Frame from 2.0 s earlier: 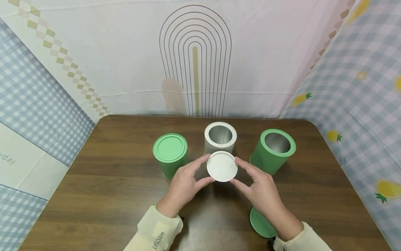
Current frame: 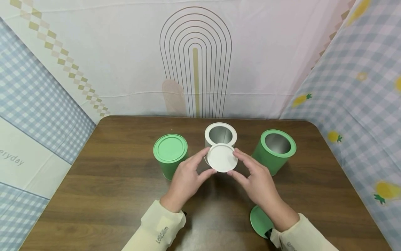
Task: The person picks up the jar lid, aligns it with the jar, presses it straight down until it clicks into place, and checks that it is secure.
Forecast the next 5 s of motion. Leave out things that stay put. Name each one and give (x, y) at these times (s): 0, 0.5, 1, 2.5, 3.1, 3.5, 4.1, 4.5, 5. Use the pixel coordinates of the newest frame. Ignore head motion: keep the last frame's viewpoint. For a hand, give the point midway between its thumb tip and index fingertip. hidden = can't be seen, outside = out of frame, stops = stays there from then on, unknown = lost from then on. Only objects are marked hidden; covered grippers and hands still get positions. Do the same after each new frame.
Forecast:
white round jar lid: (222, 158) (222, 156) (223, 153) (221, 145) (221, 143) (222, 141) (221, 139) (222, 137) (221, 135)
left hand: (214, 160) (214, 157) (215, 155) (214, 148) (214, 145) (214, 143) (214, 140) (215, 138) (213, 135)
right hand: (232, 163) (232, 162) (232, 159) (232, 149) (231, 146) (231, 144) (231, 142) (230, 139) (230, 137)

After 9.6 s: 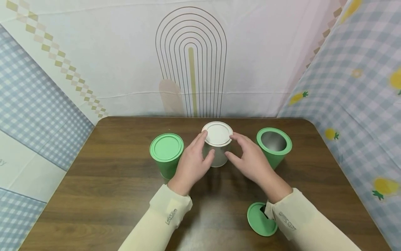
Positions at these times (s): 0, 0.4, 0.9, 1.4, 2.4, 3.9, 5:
left hand: (211, 140) (215, 148) (221, 159) (226, 169) (243, 193) (253, 212) (250, 213)
right hand: (229, 144) (231, 150) (234, 159) (237, 170) (253, 190) (266, 218) (265, 222)

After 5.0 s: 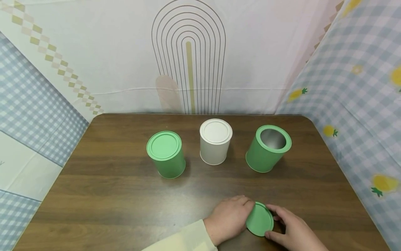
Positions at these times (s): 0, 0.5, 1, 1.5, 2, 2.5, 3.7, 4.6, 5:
green round jar lid: (259, 219) (259, 219) (261, 216) (261, 212) (263, 203) (262, 199) (264, 186) (267, 176) (269, 172)
left hand: (249, 212) (251, 215) (252, 216) (253, 211) (254, 201) (254, 197) (255, 185) (258, 178) (259, 174)
right hand: (265, 220) (264, 220) (264, 218) (264, 215) (267, 209) (266, 205) (269, 195) (272, 184) (273, 179)

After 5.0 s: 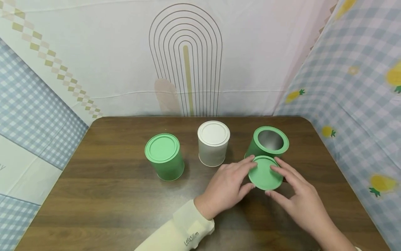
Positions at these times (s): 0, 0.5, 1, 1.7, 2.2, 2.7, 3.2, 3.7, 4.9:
green round jar lid: (266, 173) (266, 169) (267, 166) (270, 161) (270, 157) (271, 152) (272, 148) (272, 143) (271, 139)
left hand: (257, 175) (257, 171) (258, 166) (260, 159) (261, 156) (262, 150) (263, 146) (264, 141) (265, 134)
right hand: (270, 180) (271, 176) (273, 169) (276, 162) (276, 159) (277, 155) (277, 150) (278, 145) (277, 141)

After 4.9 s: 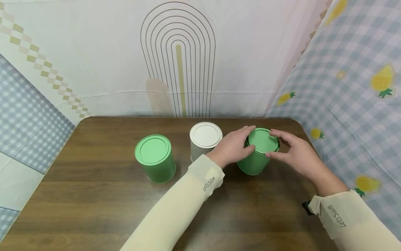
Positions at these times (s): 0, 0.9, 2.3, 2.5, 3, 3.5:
left hand: (257, 136) (257, 136) (255, 137) (255, 138) (259, 143) (254, 155)
right hand: (268, 143) (268, 142) (268, 142) (269, 143) (269, 147) (265, 157)

